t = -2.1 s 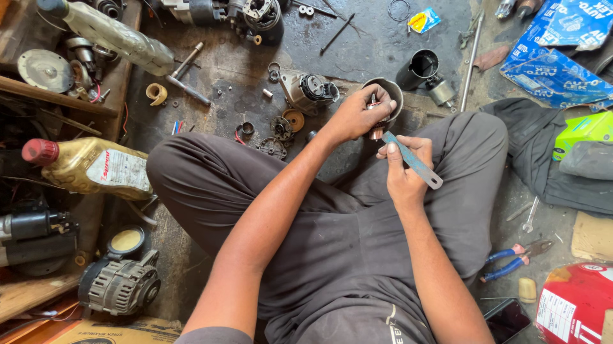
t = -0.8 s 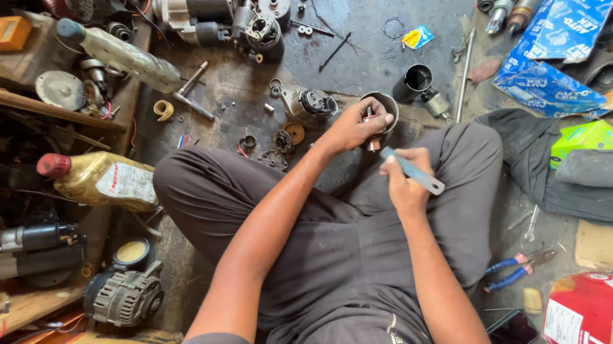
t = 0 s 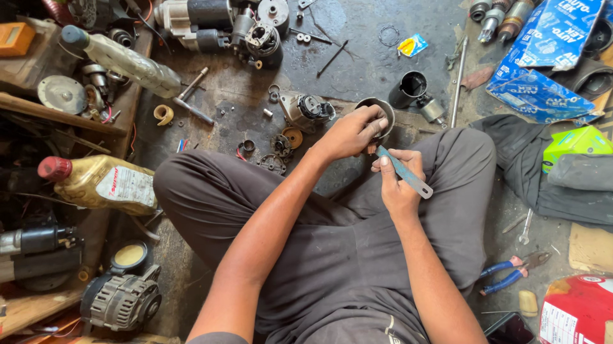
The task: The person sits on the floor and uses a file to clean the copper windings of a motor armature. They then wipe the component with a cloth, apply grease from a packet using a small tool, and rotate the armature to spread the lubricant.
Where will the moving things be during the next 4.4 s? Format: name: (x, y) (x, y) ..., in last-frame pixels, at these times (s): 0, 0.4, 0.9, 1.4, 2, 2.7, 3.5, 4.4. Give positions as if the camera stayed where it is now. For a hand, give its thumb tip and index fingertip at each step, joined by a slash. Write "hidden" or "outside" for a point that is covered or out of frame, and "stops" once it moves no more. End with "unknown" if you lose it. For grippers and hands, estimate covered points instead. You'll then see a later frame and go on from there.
blue-grey hacksaw blade file: (404, 172) (400, 167) (406, 174) (403, 270) (403, 270) (403, 270) (389, 262) (406, 151)
motor armature with copper windings: (372, 133) (370, 132) (370, 131) (370, 131) (381, 115) (378, 126) (369, 130) (369, 129)
left hand: (384, 122)/(381, 123) (388, 121)/(383, 123) (385, 120)/(379, 121) (386, 118)/(379, 118) (397, 101)/(390, 98) (398, 121)/(392, 122) (382, 122)/(383, 125) (383, 120)/(381, 125)
right hand: (383, 157)/(390, 154) (382, 152)/(390, 150) (384, 161)/(391, 157) (433, 287)/(438, 250) (451, 244)/(471, 236) (472, 220)/(485, 220) (376, 265)/(390, 256) (401, 156)/(419, 141)

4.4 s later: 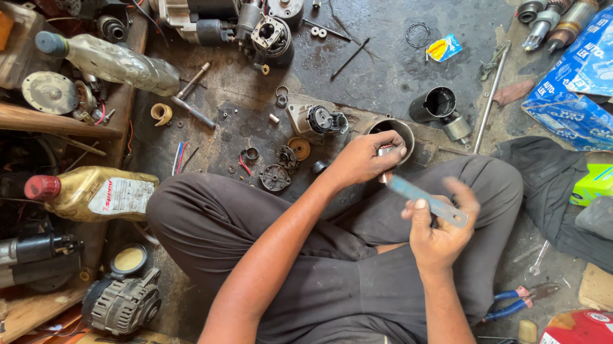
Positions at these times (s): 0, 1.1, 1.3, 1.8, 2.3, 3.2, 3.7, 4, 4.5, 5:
blue-grey hacksaw blade file: (427, 201) (412, 208) (404, 214) (410, 212) (405, 208) (414, 207) (416, 208) (415, 207) (415, 202) (418, 214)
right hand: (421, 201)/(442, 187) (406, 207)/(413, 200) (402, 212)/(409, 206) (406, 212)/(414, 205) (401, 208)/(406, 201) (410, 207)/(416, 196) (410, 206)/(415, 196) (408, 205)/(413, 195) (409, 201)/(413, 190) (405, 198)/(409, 186)

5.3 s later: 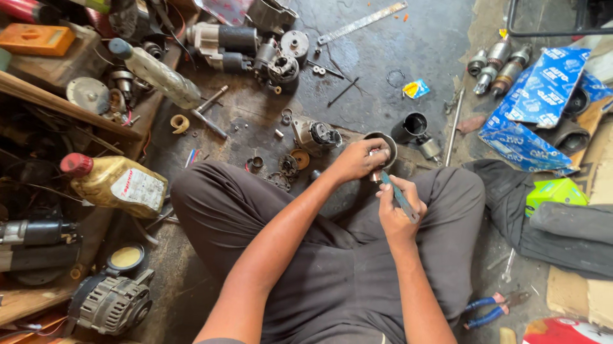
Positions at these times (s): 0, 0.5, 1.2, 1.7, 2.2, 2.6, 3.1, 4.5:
blue-grey hacksaw blade file: (398, 196) (399, 195) (408, 200) (404, 197) (408, 199) (422, 199) (411, 198) (402, 206)
right hand: (389, 185)/(393, 180) (388, 185)/(392, 180) (392, 188)/(395, 182) (392, 186)/(395, 181) (391, 187)/(393, 182) (403, 186)/(406, 180) (394, 186)/(396, 180) (383, 199)/(382, 195)

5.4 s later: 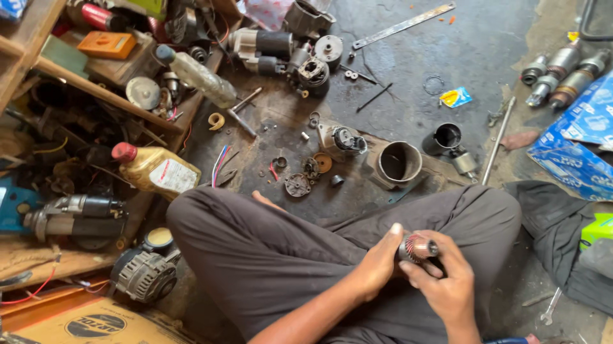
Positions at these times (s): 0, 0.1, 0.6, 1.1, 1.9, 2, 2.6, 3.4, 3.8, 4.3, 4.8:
motor armature with copper windings: (414, 248) (416, 248) (452, 261) (407, 249) (435, 238) (434, 241) (458, 256) (451, 270) (443, 257) (453, 235) (432, 227)
dark grey cloth: (565, 244) (565, 244) (565, 244) (565, 244) outside outside outside outside outside outside outside
left hand: (396, 227)/(420, 243) (397, 226)/(418, 246) (391, 237)/(386, 227) (430, 268)/(430, 248) (457, 255)/(458, 242) (464, 252)/(464, 247) (471, 251)/(498, 231) (459, 253)/(502, 231) (444, 245)/(495, 223) (466, 209)/(495, 203) (400, 166)/(471, 194)
right hand: (403, 264)/(417, 238) (409, 263)/(422, 238) (465, 279)/(443, 246) (452, 277)/(450, 268) outside outside (471, 279)/(487, 265) (483, 267)/(482, 259) (457, 275)/(469, 257) (442, 249)/(481, 233) (426, 251)/(441, 242)

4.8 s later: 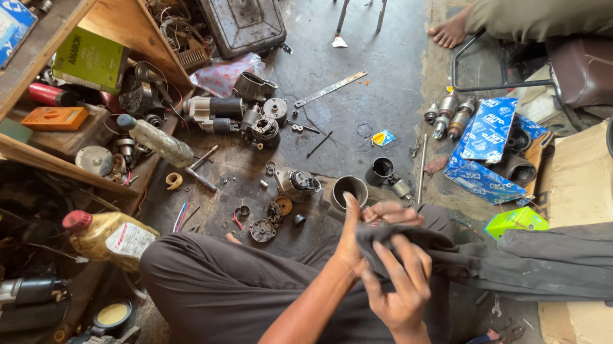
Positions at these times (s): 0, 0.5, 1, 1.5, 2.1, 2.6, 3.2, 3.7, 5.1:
motor armature with copper windings: (375, 241) (379, 242) (377, 239) (390, 240) (393, 237) (388, 238) (372, 235) (375, 237) (252, 240)
dark grey cloth: (498, 266) (502, 263) (502, 260) (504, 263) (508, 263) (503, 261) (478, 268) (475, 260) (477, 252)
left hand: (342, 195)/(398, 208) (352, 209)/(385, 243) (359, 204)/(383, 242) (359, 189)/(383, 217) (381, 200)/(400, 221) (365, 194)/(391, 215) (341, 197)/(366, 217) (354, 203)/(369, 213) (273, 235)/(253, 226)
right hand: (374, 259)/(383, 248) (381, 254)/(401, 237) (395, 244)/(397, 236) (396, 253)/(410, 239) (393, 251)/(409, 240) (397, 245)/(405, 247) (384, 243)/(394, 237) (383, 258)/(392, 245) (274, 215)/(259, 195)

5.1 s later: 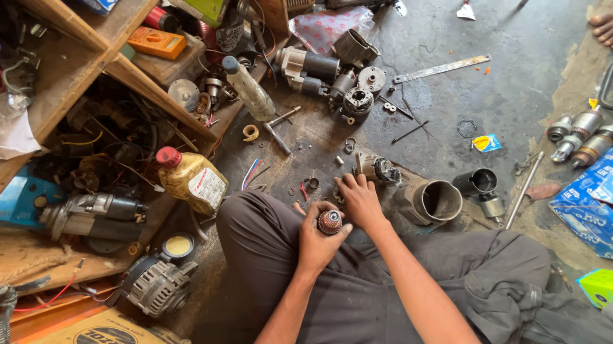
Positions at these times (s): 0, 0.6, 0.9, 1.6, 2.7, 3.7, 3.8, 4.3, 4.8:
motor armature with copper windings: (329, 223) (393, 221) (460, 245) (461, 256) (426, 257) (358, 217) (348, 205) (366, 186) (397, 207)
round metal brush holder plate: (342, 194) (493, 256) (533, 274) (501, 273) (452, 265) (361, 220) (349, 205) (373, 182) (412, 207)
left hand: (351, 224)/(335, 209) (405, 231)/(407, 212) (470, 253)/(470, 236) (475, 260)/(467, 249) (439, 297)/(466, 248) (346, 238)/(384, 196) (336, 225)/(369, 179) (365, 198)/(380, 159) (410, 224)/(422, 187)
right hand: (345, 199)/(337, 174) (522, 292)/(484, 225) (531, 311)/(533, 241) (490, 305)/(511, 250) (540, 277)/(540, 255) (377, 27)/outside (407, 137)/(410, 123) (378, 219)/(390, 202) (422, 230)/(436, 211)

